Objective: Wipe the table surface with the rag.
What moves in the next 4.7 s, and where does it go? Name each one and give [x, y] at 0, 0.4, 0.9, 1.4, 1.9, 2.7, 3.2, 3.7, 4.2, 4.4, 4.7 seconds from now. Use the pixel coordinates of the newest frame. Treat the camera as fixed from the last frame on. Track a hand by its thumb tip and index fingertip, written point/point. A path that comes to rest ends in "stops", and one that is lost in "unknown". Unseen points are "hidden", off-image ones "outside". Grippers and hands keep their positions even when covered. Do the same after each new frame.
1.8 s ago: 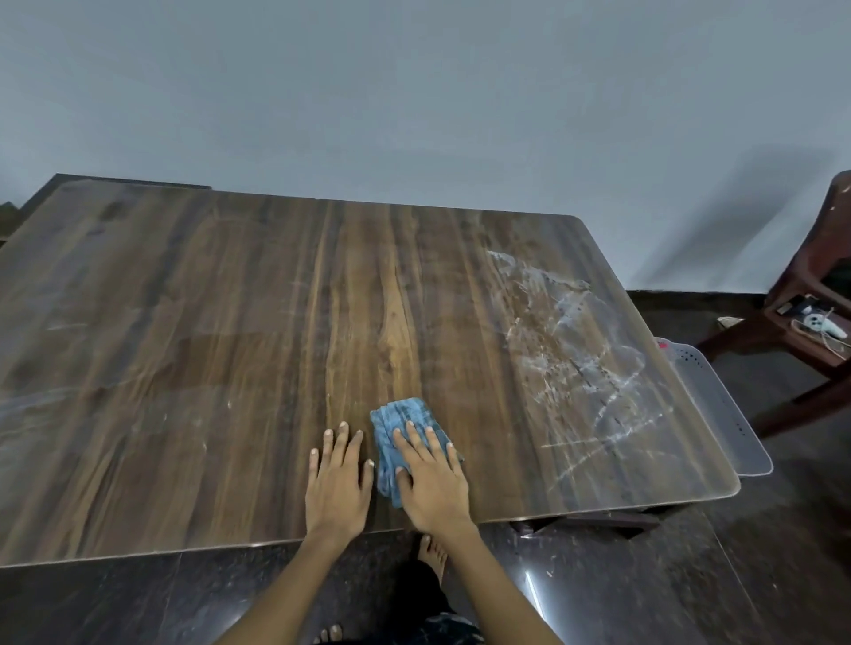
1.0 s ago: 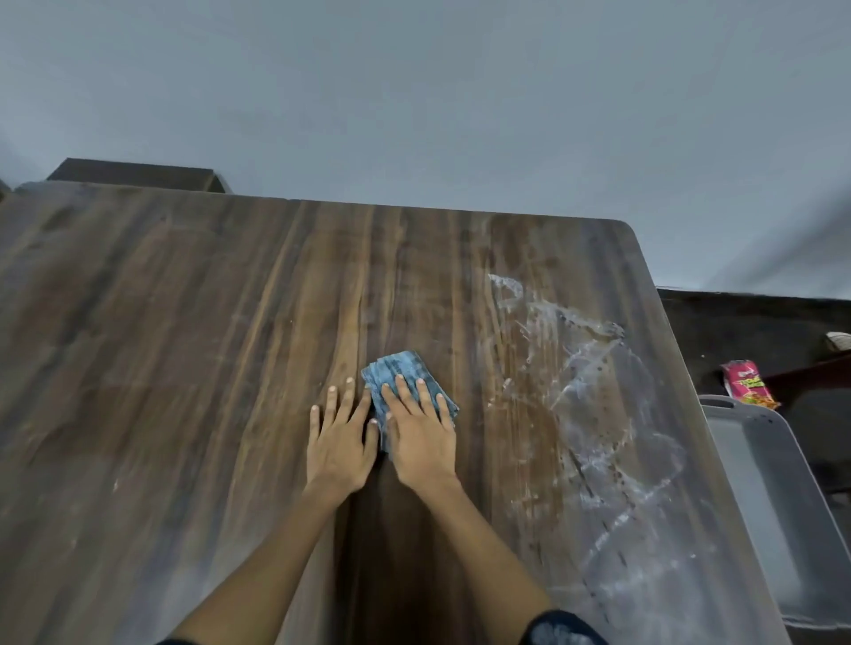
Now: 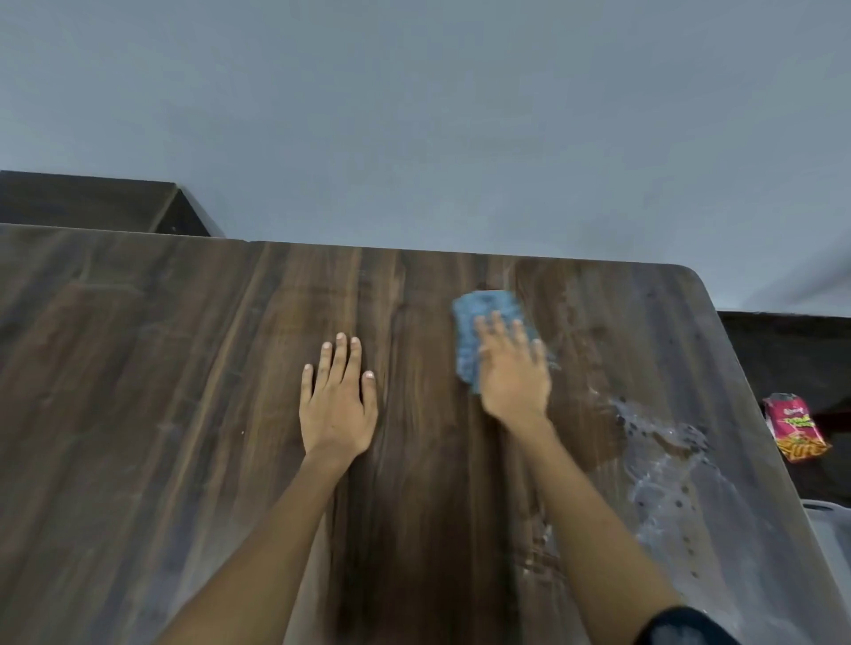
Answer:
blue checked rag: [492, 335] [517, 302] [563, 275] [379, 274] [604, 308] [478, 348] [511, 403] [577, 452] [389, 525] [393, 535] [690, 567]
left hand: [364, 371]/[349, 335] [368, 371]/[352, 336] [367, 370]/[346, 336] [367, 372]/[345, 340] [366, 373]/[346, 340] [370, 453]/[338, 411] [366, 500]/[336, 450] [355, 555]/[323, 496] [341, 585]/[320, 539] [332, 603]/[313, 553] [325, 638]/[305, 577]
right hand: [486, 348]/[485, 308] [489, 317]/[513, 277] [556, 282]/[565, 257] [365, 302]/[360, 257] [588, 326]/[612, 293] [470, 376]/[476, 323] [488, 425]/[505, 374] [572, 472]/[580, 420] [374, 569]/[374, 495] [408, 565]/[393, 502] [673, 586]/[696, 536]

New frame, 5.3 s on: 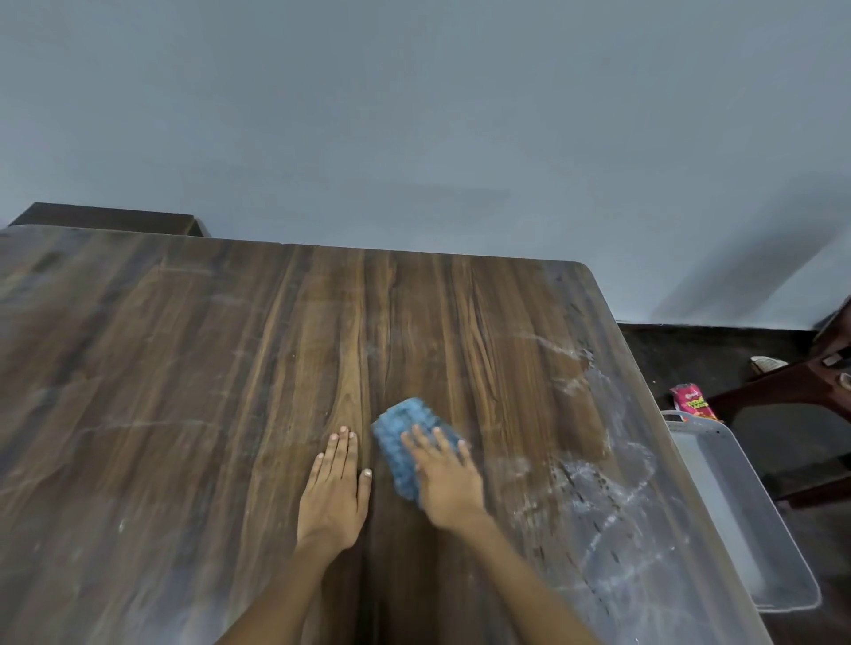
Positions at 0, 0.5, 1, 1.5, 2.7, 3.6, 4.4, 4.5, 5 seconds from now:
blue checked rag: [412, 443] [520, 437] [497, 462] [410, 511] [497, 524] [514, 617] [408, 641] [473, 615] [449, 558]
left hand: [361, 460]/[342, 448] [361, 483]/[342, 442] [350, 507]/[332, 460] [351, 534]/[325, 494] outside/[327, 583] outside/[328, 606] outside/[329, 605] outside/[351, 590] [387, 575]/[366, 535]
right hand: [426, 456]/[416, 419] [496, 447]/[515, 413] [495, 472]/[492, 440] [404, 539]/[398, 494] [502, 543]/[491, 498] outside/[502, 589] outside/[393, 630] [464, 639]/[464, 578] [431, 596]/[428, 535]

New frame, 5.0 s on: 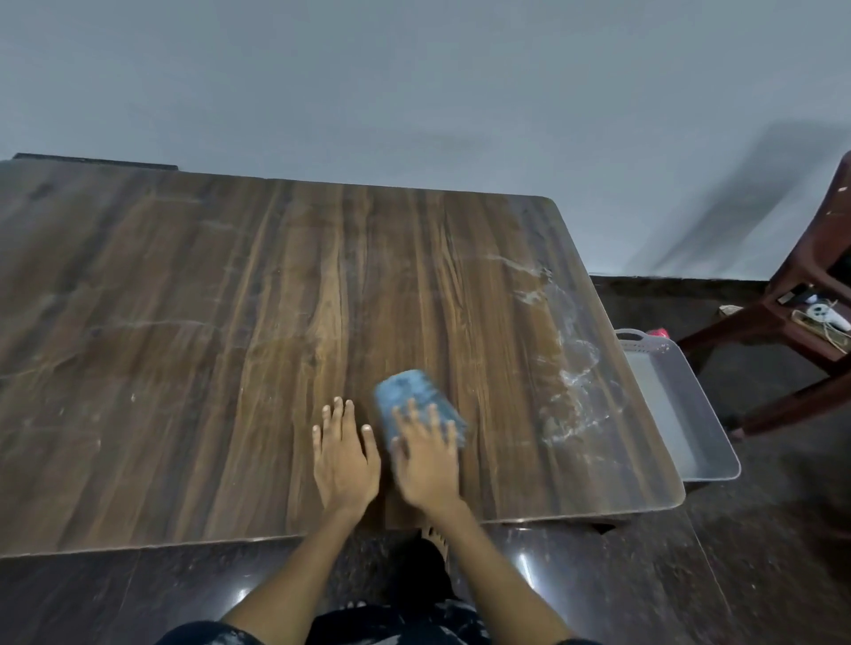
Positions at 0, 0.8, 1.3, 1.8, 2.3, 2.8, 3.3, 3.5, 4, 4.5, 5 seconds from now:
blue checked rag: [414, 414] [477, 258] [526, 228] [409, 212] [548, 203] [367, 212] [560, 220] [563, 225] [407, 222] [574, 250] [363, 255]
left hand: [362, 428]/[344, 405] [429, 296]/[418, 275] [432, 246]/[412, 229] [432, 254]/[407, 234] [434, 247]/[405, 237] [432, 251]/[406, 233] [434, 246]/[406, 236] [433, 245]/[405, 237] [436, 257]/[405, 247] [437, 263]/[409, 253] [434, 293]/[406, 286]
right hand: [396, 435]/[397, 402] [465, 265]/[467, 246] [524, 237]/[527, 218] [405, 231]/[398, 206] [538, 215]/[548, 193] [368, 235]/[355, 208] [553, 229]/[563, 213] [542, 230]/[561, 217] [413, 238]/[401, 217] [555, 260]/[575, 243] [373, 281]/[354, 258]

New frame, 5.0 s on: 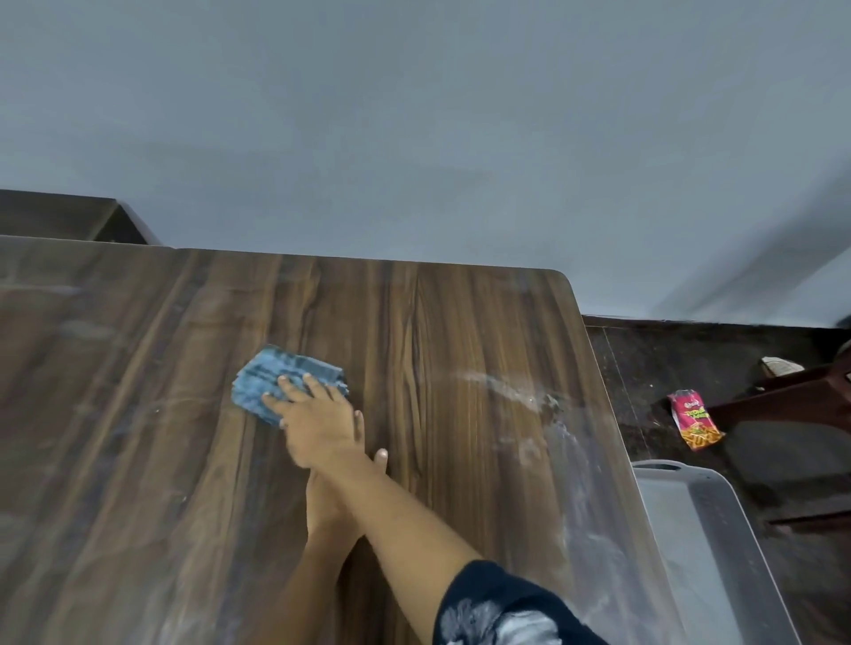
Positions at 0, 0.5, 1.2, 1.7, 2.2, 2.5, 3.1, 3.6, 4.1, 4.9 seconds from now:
blue checked rag: [285, 383] [608, 413] [316, 413] [600, 417] [318, 441] [531, 438] [370, 454] [543, 455] [455, 453] [484, 382]
left hand: [378, 454]/[347, 424] [377, 466]/[352, 426] [359, 521]/[343, 497] [361, 522]/[344, 483] [347, 551]/[336, 530] [349, 554]/[334, 512] [339, 572]/[328, 535] [335, 579]/[323, 536] [334, 581]/[323, 538] [351, 515]/[337, 462]
right hand: [295, 424]/[270, 387] [581, 443]/[618, 403] [320, 436]/[303, 404] [576, 437]/[592, 399] [320, 480]/[298, 438] [522, 467]/[522, 417] [355, 492]/[344, 437] [526, 489]/[532, 433] [429, 482]/[431, 433] [449, 390]/[471, 358]

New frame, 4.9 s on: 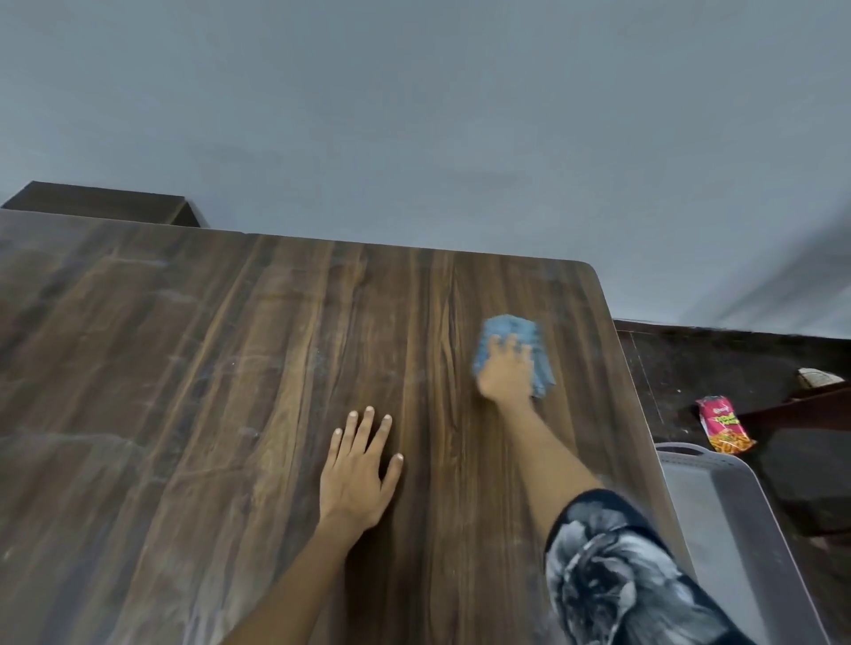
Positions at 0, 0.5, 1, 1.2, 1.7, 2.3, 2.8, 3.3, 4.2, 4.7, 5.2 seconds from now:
blue checked rag: [513, 354] [602, 400] [460, 422] [430, 451] [632, 501] [616, 494] [425, 549] [658, 530] [678, 576] [490, 593] [621, 507]
left hand: [397, 451]/[383, 412] [396, 437]/[381, 395] [387, 464]/[372, 419] [385, 478]/[370, 433] [381, 513]/[363, 472] [381, 565]/[359, 517] [384, 609]/[358, 544] [379, 598]/[358, 548] outside/[363, 593] outside/[365, 601] outside/[365, 594]
right hand: [482, 359]/[502, 333] [584, 422]/[603, 381] [440, 447]/[450, 397] [432, 486]/[424, 430] [595, 509]/[628, 471] [610, 522]/[613, 465] [426, 594]/[407, 533] [632, 551]/[652, 503] [649, 605]/[675, 549] [504, 634]/[482, 569] [578, 524]/[603, 476]

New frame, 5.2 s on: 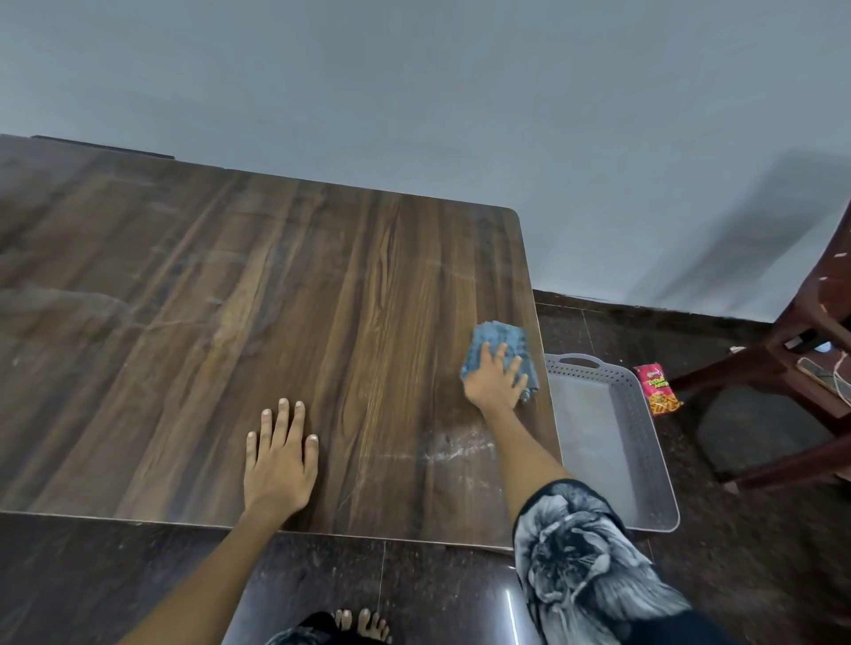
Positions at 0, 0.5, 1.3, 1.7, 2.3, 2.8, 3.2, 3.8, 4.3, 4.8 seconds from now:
blue checked rag: [500, 359] [406, 403] [373, 407] [497, 406] [462, 431] [372, 428] [447, 442] [339, 473] [532, 493] [422, 410]
left hand: [310, 434]/[294, 400] [312, 432]/[296, 400] [312, 413]/[297, 379] [308, 423]/[292, 388] [293, 436]/[282, 402] [291, 439]/[280, 404] [290, 445]/[279, 409] [291, 450]/[280, 412] [353, 436]/[343, 398] [384, 367]/[367, 338]
right hand: [467, 370]/[490, 340] [410, 426]/[401, 385] [374, 435]/[371, 386] [469, 414]/[495, 384] [451, 462]/[465, 408] [354, 462]/[359, 405] [440, 473]/[449, 418] [326, 523]/[323, 460] [512, 519]/[532, 472] [403, 429]/[405, 417]

